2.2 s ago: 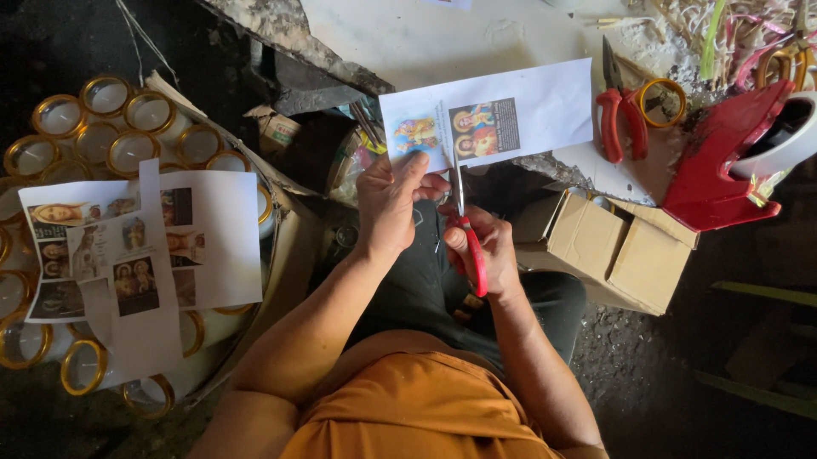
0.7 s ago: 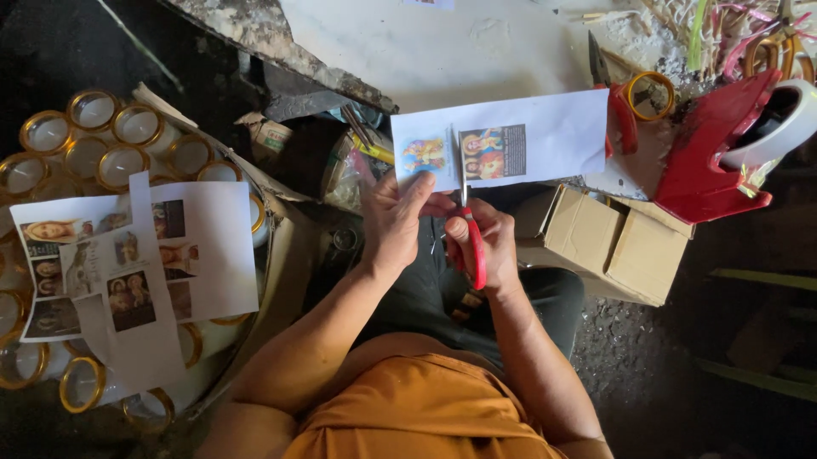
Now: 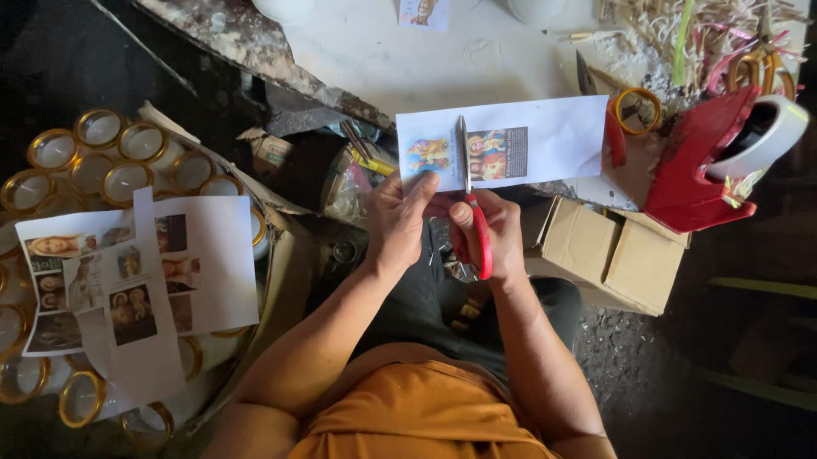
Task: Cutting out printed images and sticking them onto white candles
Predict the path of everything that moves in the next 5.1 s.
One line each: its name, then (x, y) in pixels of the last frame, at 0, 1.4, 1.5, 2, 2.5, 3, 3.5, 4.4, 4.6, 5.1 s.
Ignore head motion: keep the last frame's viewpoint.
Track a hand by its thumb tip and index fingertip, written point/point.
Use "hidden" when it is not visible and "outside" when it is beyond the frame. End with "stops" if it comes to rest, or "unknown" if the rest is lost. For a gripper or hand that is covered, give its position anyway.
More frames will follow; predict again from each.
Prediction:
red-handled scissors: (471, 210) (494, 219) (480, 239) (463, 254) (464, 252) (471, 248) (514, 234) (506, 222) (478, 258) (467, 257)
light blue printed religious picture: (429, 153) (421, 173) (409, 161) (426, 163) (427, 164) (439, 178) (442, 197) (444, 205) (424, 179) (427, 177)
left hand: (453, 174)/(449, 176) (429, 189)/(430, 190) (409, 174)/(411, 179) (427, 178)/(429, 184) (426, 179)/(429, 182) (442, 193)/(445, 199) (453, 205)/(451, 222) (452, 222)/(449, 215) (438, 193)/(434, 185) (440, 186)/(437, 184)
right hand: (450, 204)/(452, 220) (464, 214)/(455, 196) (471, 249)/(454, 223) (442, 262)/(438, 242) (443, 260)/(440, 249) (447, 255)/(448, 256) (475, 231)/(490, 212) (462, 224)/(478, 200) (463, 269)/(451, 241) (450, 269)/(446, 245)

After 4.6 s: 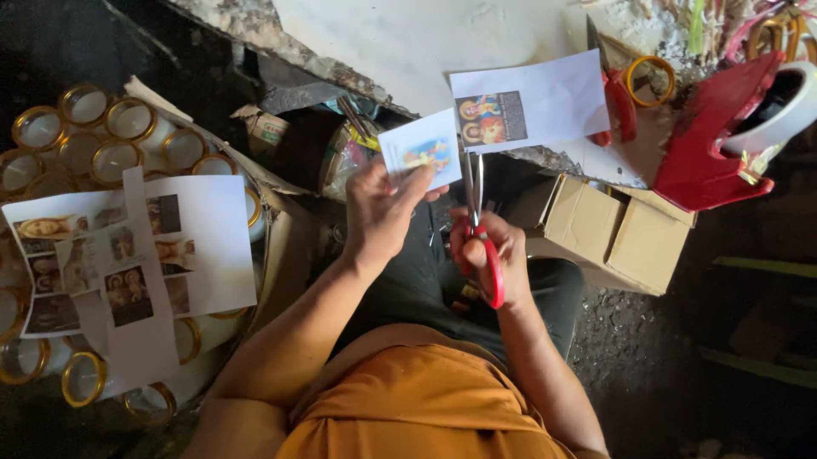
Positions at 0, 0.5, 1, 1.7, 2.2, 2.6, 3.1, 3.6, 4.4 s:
red-handled scissors: (479, 236) (468, 236) (476, 234) (483, 229) (523, 209) (479, 239) (469, 239) (469, 239) (476, 234)
light blue printed religious picture: (423, 153) (426, 151) (438, 159) (451, 182) (457, 195) (420, 164) (420, 162) (423, 167) (440, 186)
left hand: (437, 167)/(433, 160) (439, 160)/(436, 158) (457, 174)/(453, 175) (463, 193)/(455, 202) (462, 197)/(455, 200) (439, 169)/(444, 183) (434, 169)/(434, 165) (442, 171)/(442, 171) (458, 192)/(453, 200)
right hand: (463, 247)/(452, 219) (449, 247)/(446, 223) (450, 243)/(450, 237) (449, 239)/(452, 236) (480, 203)/(500, 181) (463, 255)/(452, 233) (446, 252)/(443, 226) (444, 251)/(446, 233) (444, 241)/(451, 236)

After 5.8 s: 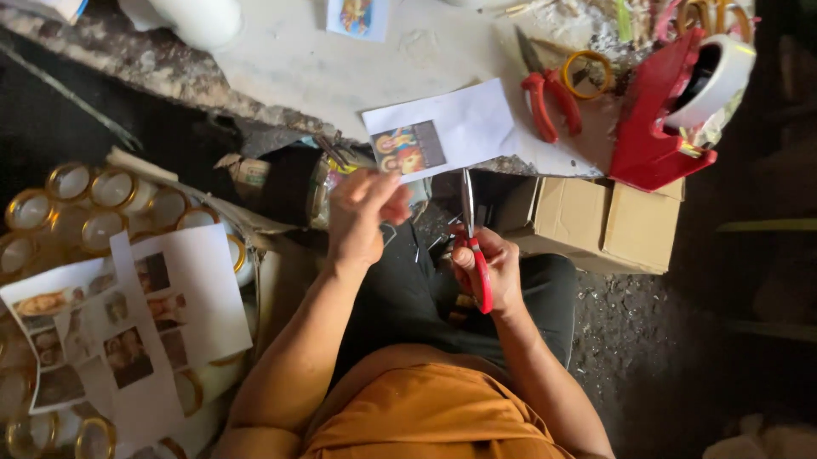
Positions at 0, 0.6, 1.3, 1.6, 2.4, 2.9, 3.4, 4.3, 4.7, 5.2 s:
red-handled scissors: (472, 246) (456, 244) (457, 243) (458, 240) (459, 235) (454, 238) (449, 257) (443, 268) stops
dark printed religious picture: (408, 148) (396, 165) (391, 168) (393, 177) (396, 189) (389, 195) (332, 179) (306, 202) (313, 209) (289, 210)
left hand: (395, 169)/(394, 179) (420, 175)/(416, 180) (417, 179)/(414, 185) (420, 189)/(418, 193) (425, 201)/(422, 203) (423, 192)/(416, 197) (378, 178)/(371, 180) (366, 200)/(354, 194) (381, 203)/(374, 197) (372, 206)/(365, 186)
right hand: (447, 251)/(450, 249) (432, 249)/(434, 245) (432, 248)/(437, 248) (432, 245)/(441, 253) (433, 240)/(436, 239) (433, 242)/(434, 249) (433, 269)/(423, 259) (425, 287)/(421, 266) (425, 288)/(421, 273) (433, 285)/(429, 270)

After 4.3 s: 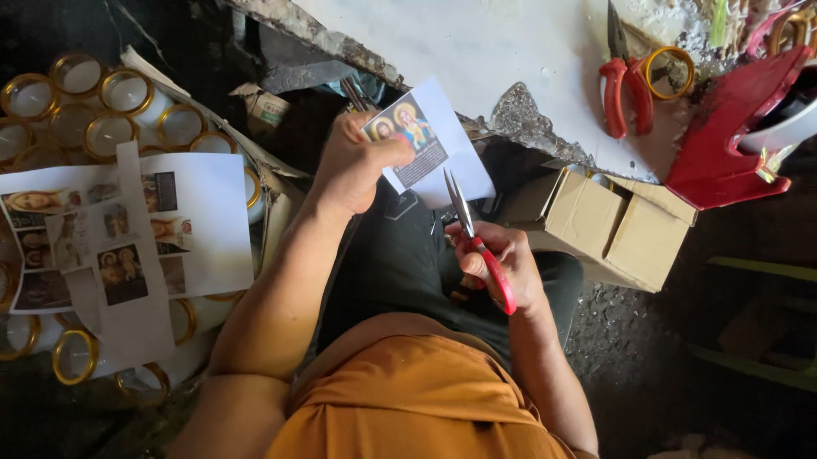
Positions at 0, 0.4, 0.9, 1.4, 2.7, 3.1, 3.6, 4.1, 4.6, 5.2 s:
red-handled scissors: (476, 245) (478, 243) (478, 246) (477, 241) (478, 235) (483, 228) (502, 225) (470, 234) (478, 229) (479, 226)
dark printed religious picture: (405, 139) (411, 148) (400, 141) (421, 164) (436, 183) (441, 192) (449, 223) (460, 122) (475, 123) (476, 125)
left hand: (417, 158)/(406, 149) (432, 165)/(426, 156) (427, 165)/(424, 141) (432, 180)/(434, 163) (435, 197)/(442, 179) (449, 208)/(447, 194) (437, 221)/(437, 224) (454, 136)/(451, 142) (479, 134)/(476, 142) (479, 136)/(475, 147)
right hand: (457, 261)/(451, 239) (459, 262)/(452, 246) (464, 260)/(458, 245) (459, 254)/(461, 254) (452, 245)/(458, 252) (453, 236)/(463, 240) (465, 233)/(484, 201) (461, 249)/(446, 221) (469, 234)/(456, 208) (463, 230)/(456, 213)

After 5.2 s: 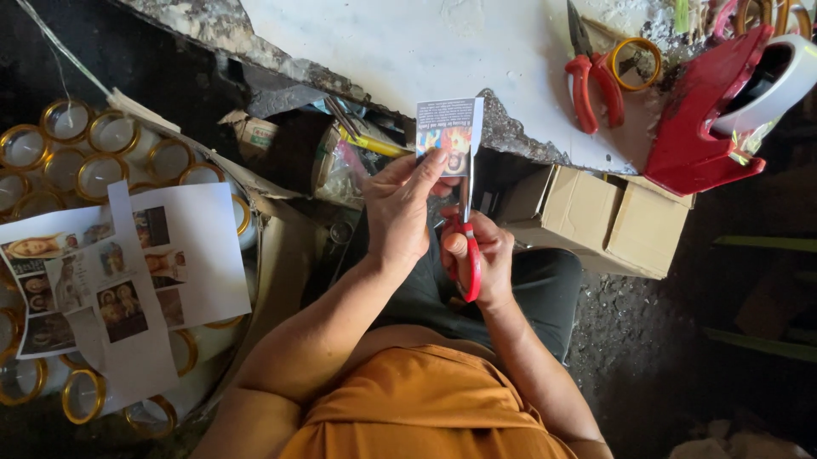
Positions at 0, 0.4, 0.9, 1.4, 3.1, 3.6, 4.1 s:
red-handled scissors: (466, 232) (471, 230) (477, 225) (541, 195) (623, 81) stops
dark printed religious picture: (446, 136) (452, 149) (457, 160) (451, 158) (458, 258) (467, 250) (464, 242)
left hand: (449, 146)/(448, 157) (459, 161)/(457, 169) (462, 173)/(459, 175) (456, 170)/(452, 174) unknown
right hand: (444, 240)/(438, 223) (444, 236)/(442, 227) (452, 229)/(450, 229) (498, 194)/(538, 168) (476, 255)/(476, 249) (483, 250)/(486, 244) (481, 245)/(486, 242)

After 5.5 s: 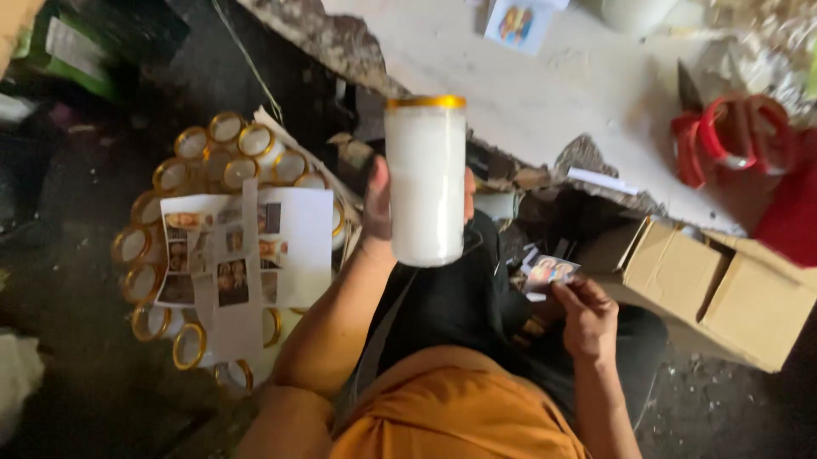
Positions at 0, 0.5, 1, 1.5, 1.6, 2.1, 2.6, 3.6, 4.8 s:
dark printed religious picture: (549, 273) (555, 258) (461, 267) (522, 276) (506, 282) (536, 259) (546, 269) (518, 296) (496, 298)
white candle with gold rim: (426, 181) (459, 261) (462, 259) (441, 244) (447, 244) (533, 194) (511, 184) (494, 186) (478, 187)
left hand: (376, 156)/(466, 167) (474, 277)/(450, 248) (457, 274)/(450, 240) (448, 266)/(427, 233) (448, 264)/(436, 236) (523, 255)/(523, 164) (489, 216)/(525, 160) (480, 205)/(495, 145) (436, 201)/(469, 157)
right hand: (558, 284)/(563, 282) (545, 275)/(554, 284) (460, 286)/(467, 292) (517, 292)/(521, 297) (505, 300)/(510, 297) (522, 277)/(532, 258) (536, 289)/(532, 267) (525, 309)/(511, 288) (518, 316)/(497, 293)

